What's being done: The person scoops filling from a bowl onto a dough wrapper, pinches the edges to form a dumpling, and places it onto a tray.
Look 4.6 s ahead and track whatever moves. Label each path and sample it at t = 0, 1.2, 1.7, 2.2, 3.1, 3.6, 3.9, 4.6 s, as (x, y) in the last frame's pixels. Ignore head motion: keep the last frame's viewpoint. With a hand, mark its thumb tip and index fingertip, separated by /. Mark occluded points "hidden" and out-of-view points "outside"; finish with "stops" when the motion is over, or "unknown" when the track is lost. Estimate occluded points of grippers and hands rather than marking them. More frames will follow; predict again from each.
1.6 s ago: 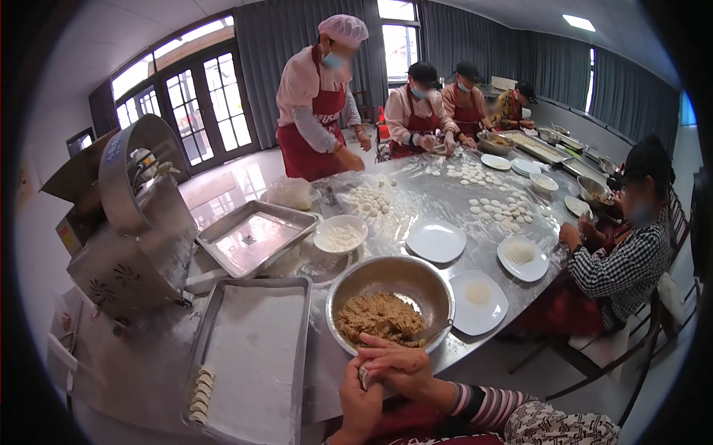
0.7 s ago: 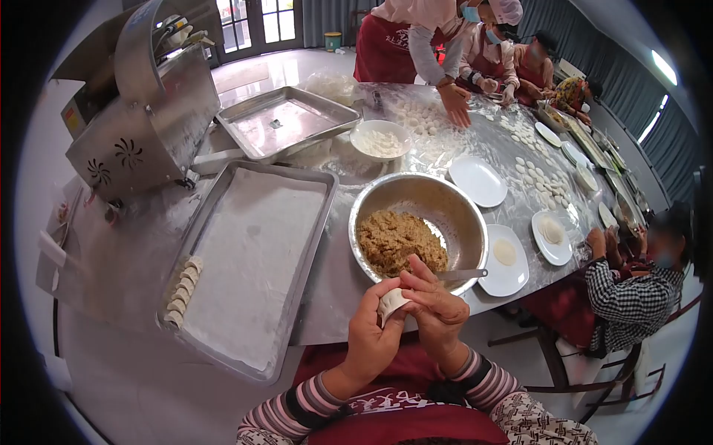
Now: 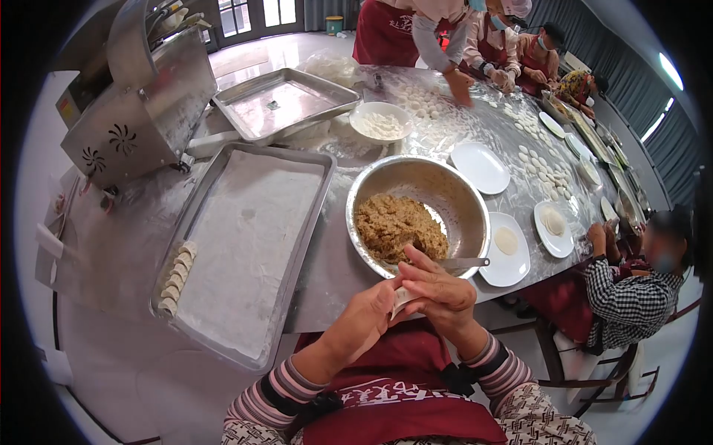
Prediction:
folded white dumpling: (401, 299) hidden hidden hidden (383, 298) (381, 299) (374, 298) (346, 291)
left hand: (390, 287)/(414, 279) (377, 266)/(420, 290) (370, 263)/(415, 283) (359, 261)/(406, 274) (348, 272)/(397, 277) (344, 274)/(392, 274) (337, 278)/(383, 271) (290, 281)/(339, 264)
right hand: (405, 308)/(404, 290) (395, 329)/(392, 314) (386, 328)/(377, 320) (384, 319)/(383, 314) (378, 314)/(372, 294) (376, 306)/(370, 286) (380, 306)/(378, 291) (352, 296)/(347, 282)

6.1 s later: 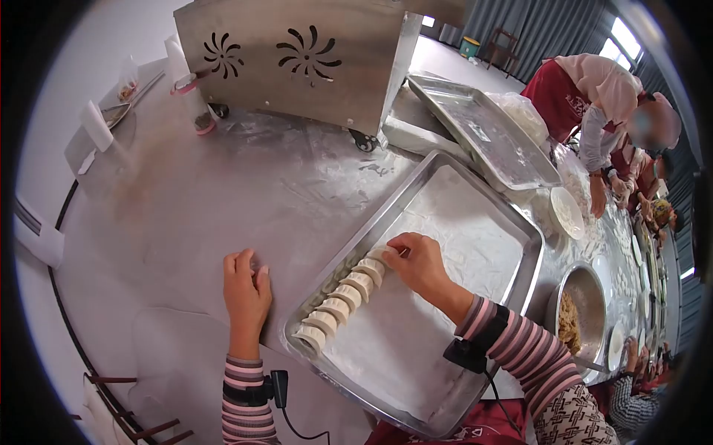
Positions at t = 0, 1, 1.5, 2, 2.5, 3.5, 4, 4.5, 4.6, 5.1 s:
folded white dumpling: (381, 255) (377, 238) stops
round dough wrapper: (597, 349) (597, 349) (597, 349) (597, 349) (597, 349) (562, 337) (540, 329) (507, 340) (500, 349) (492, 356)
paper-lined metal tray: (423, 291) (423, 291) (432, 292) (444, 299) (462, 299) stops
left hand: (262, 270)/(251, 253) (278, 375)/(248, 363) (370, 401)/(327, 372) (370, 389)/(347, 358) (418, 406)/(394, 407) (619, 362)/(613, 360) (603, 342)/(602, 330) (583, 354)/(579, 342) (578, 361)/(572, 351) (565, 364)/(562, 356)
right hand: (389, 253)/(391, 248) (550, 387)/(556, 378) (572, 393)/(579, 386) (601, 387)/(605, 382) (605, 356)/(606, 355) (626, 337)/(627, 339) (610, 367)/(621, 359) (593, 361)/(596, 357) (593, 364)/(596, 360) (583, 369)/(584, 368)

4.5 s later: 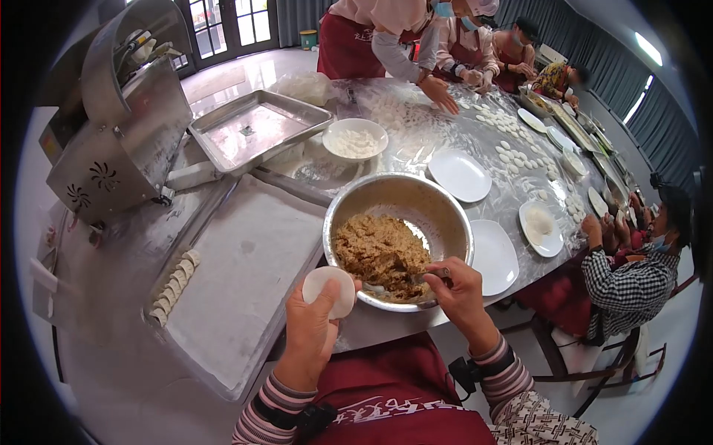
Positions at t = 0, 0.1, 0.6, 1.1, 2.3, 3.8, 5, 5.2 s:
round dough wrapper: (329, 293) (329, 303) (329, 312) (327, 312) (375, 278) (360, 297) (388, 306) (381, 301)
flat metal filling spatula: (429, 276) (427, 279) (406, 291) (404, 293) (396, 306) (444, 278) (414, 287) (426, 268)
left hand: (336, 281)/(333, 268) (338, 291)/(335, 281) (327, 299)/(329, 291) (319, 299)/(321, 289) (333, 260)/(364, 250) (349, 269)/(392, 271) (334, 277)/(388, 286) (331, 276)/(381, 282)
right hand: (431, 276)/(434, 269) (429, 279)/(430, 273) (406, 294)/(407, 290) (412, 296)/(411, 291) (413, 344)/(412, 335) (483, 271)/(476, 263) (435, 267)/(432, 265) (449, 252)/(446, 249)

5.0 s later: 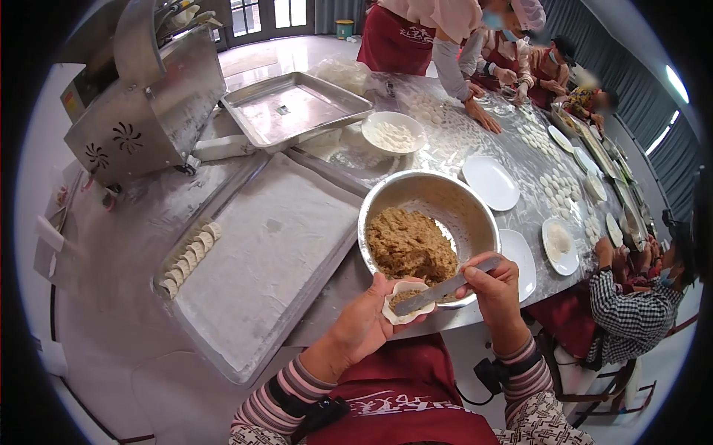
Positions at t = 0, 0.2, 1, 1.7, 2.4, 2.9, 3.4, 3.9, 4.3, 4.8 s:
round dough wrapper: (408, 303) (402, 297) (407, 285) (414, 298) (408, 291) (406, 293) (410, 295) (415, 295) (406, 292) (415, 296)
flat metal filling spatula: (446, 287) (458, 269) (445, 290) (456, 296) (452, 293) (458, 278) (464, 278) (452, 296) (482, 273) (453, 298)
left hand: (376, 268)/(423, 282) (371, 266)/(416, 278) (365, 262)/(401, 263) (382, 269)/(416, 271) (378, 267)/(408, 268) (377, 269)/(407, 270) (382, 272)/(410, 272) (386, 266)/(418, 271) (376, 267)/(407, 271) (377, 271)/(411, 273)
right hand: (471, 269)/(468, 267) (484, 257)/(482, 253) (482, 322)/(486, 316) (489, 300)/(486, 294) (485, 298)/(484, 291) (475, 290)/(475, 287) (496, 285)/(494, 278) (490, 286)/(485, 281) (516, 275)/(511, 272) (462, 304)/(468, 294)

